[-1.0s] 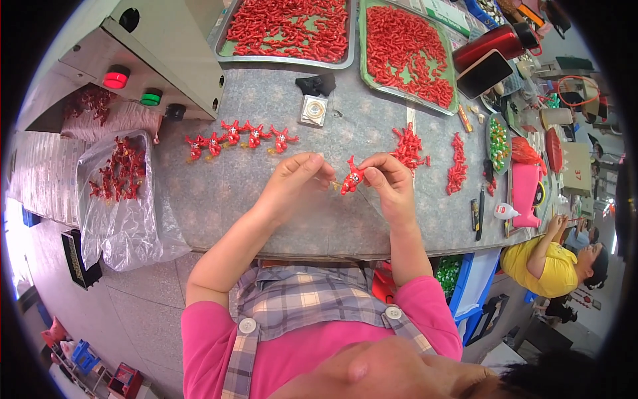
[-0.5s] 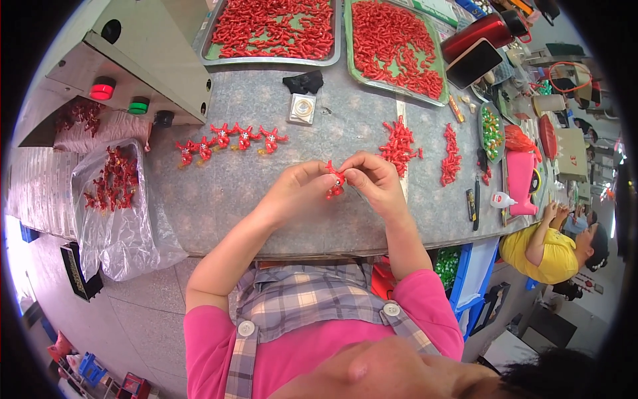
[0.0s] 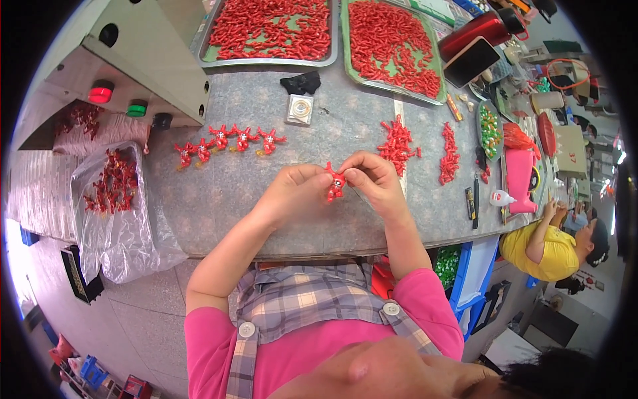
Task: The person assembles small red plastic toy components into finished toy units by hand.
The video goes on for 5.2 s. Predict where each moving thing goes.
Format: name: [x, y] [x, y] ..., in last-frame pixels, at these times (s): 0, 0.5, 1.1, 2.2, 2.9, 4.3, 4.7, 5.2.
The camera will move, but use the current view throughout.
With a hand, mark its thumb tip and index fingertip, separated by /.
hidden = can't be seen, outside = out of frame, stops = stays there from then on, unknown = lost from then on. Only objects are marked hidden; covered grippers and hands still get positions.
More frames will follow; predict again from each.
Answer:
red plastic toy figure: [336, 184] [325, 177] [323, 167] [319, 168] [321, 170] [307, 149] [300, 146] [307, 153]
small red plastic toy limb: hidden hidden [415, 148] [339, 161] [340, 175] [305, 109] [317, 106] [327, 151]
left hand: [329, 174]/[336, 182] [326, 181]/[331, 181] [321, 174]/[326, 166] [316, 171]/[327, 163] [314, 169]/[330, 166] [308, 149]/[319, 145] [306, 148]/[313, 142] [309, 158]/[313, 145]
right hand: [345, 172]/[340, 172] [346, 176]/[340, 171] [417, 155]/[420, 148] [346, 163]/[341, 153] [345, 180]/[336, 164] [319, 110]/[311, 106] [326, 111]/[322, 105] [329, 155]/[328, 145]

